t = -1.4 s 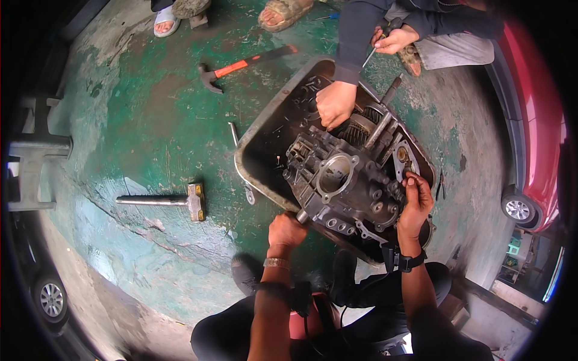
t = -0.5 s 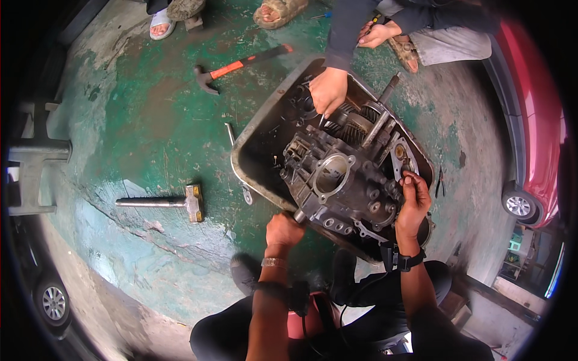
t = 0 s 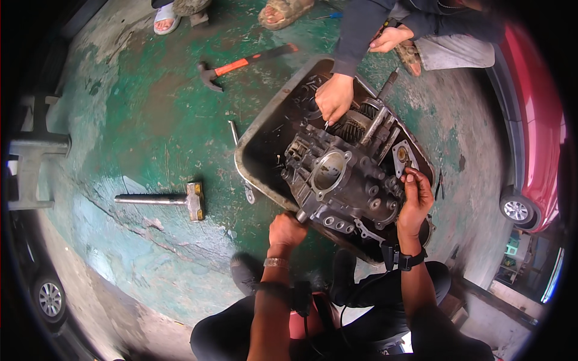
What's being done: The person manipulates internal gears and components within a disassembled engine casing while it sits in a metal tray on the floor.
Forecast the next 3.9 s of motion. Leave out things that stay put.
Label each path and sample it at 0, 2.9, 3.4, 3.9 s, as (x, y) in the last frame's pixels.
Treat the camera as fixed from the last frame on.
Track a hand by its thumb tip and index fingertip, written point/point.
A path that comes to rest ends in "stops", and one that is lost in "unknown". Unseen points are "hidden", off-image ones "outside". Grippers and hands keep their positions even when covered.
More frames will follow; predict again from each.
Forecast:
gray metal engine casing: (341, 183) (349, 170) stops

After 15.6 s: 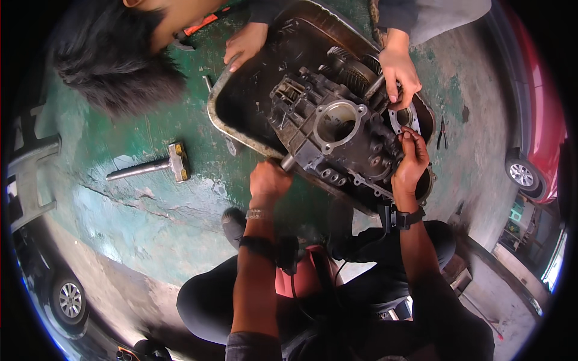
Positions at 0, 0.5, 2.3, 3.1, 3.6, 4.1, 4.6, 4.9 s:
right hand: (406, 134)/(403, 128) (405, 135)/(403, 129) (401, 139)/(401, 130) (392, 144)/(397, 133) (405, 138)/(398, 132) (407, 140)/(398, 135) (402, 143)/(397, 137) (401, 140)/(396, 134)

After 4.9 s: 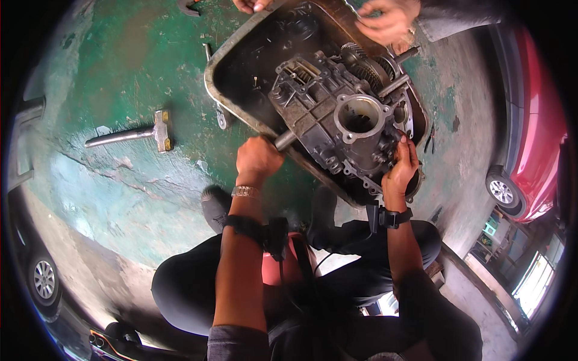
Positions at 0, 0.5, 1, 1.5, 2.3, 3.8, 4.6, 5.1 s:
right hand: (403, 139)/(398, 133) (402, 141)/(400, 133) (402, 140)/(399, 136) (401, 143)/(400, 137) (405, 151)/(401, 145) (409, 147)/(406, 142) (401, 142)/(388, 137) (401, 145)/(387, 140)

